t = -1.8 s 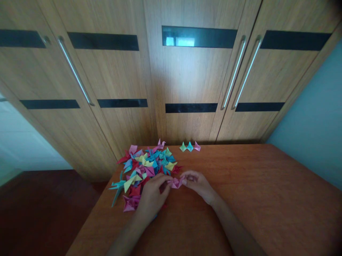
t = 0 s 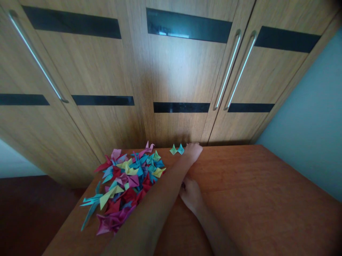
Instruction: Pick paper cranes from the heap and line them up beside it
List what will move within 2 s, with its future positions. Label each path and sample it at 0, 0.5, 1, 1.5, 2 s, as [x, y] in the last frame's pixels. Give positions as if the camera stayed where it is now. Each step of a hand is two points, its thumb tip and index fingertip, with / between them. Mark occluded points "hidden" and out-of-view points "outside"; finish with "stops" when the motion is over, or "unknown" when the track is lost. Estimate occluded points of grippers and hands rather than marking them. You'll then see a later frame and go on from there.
left hand: [201, 153]/[200, 148] [201, 151]/[200, 150] [181, 156]/[181, 156] [126, 234]/[132, 222] [123, 240]/[131, 225]

